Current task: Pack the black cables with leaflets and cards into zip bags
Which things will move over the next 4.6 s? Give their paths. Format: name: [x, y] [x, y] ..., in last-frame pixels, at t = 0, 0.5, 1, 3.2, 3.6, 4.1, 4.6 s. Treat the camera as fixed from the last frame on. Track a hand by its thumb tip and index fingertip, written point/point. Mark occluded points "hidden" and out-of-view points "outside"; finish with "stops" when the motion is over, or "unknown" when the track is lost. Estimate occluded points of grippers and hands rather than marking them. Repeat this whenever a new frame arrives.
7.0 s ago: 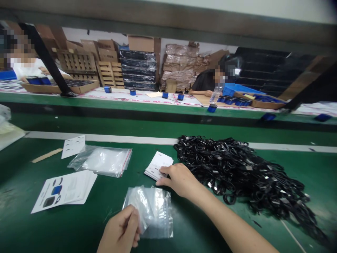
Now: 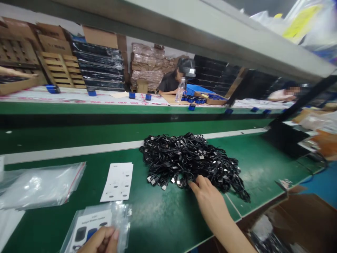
coiled black cable: [192, 184] [192, 189] [169, 210] [106, 247] outside outside outside
right hand: [201, 188]/[192, 190] [201, 195]/[186, 189] [178, 206]/[175, 208] [127, 245]/outside [126, 242]/[118, 243] [135, 229]/[135, 239] [126, 239]/[128, 247]

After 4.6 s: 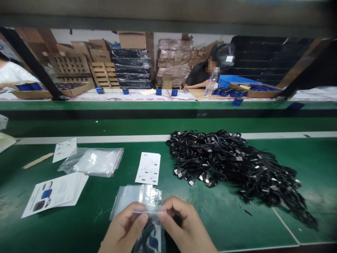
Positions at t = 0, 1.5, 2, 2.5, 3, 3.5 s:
clear zip bag: [148, 232] [151, 245] hidden hidden hidden hidden
clear zip bag: [137, 200] [137, 200] [137, 200] [125, 213] [124, 241] [119, 204]
right hand: [158, 215]/[159, 222] [156, 234]/[153, 244] [140, 216]/[137, 204] [148, 211]/[150, 197] [157, 214]/[156, 226] [149, 203]/[153, 211]

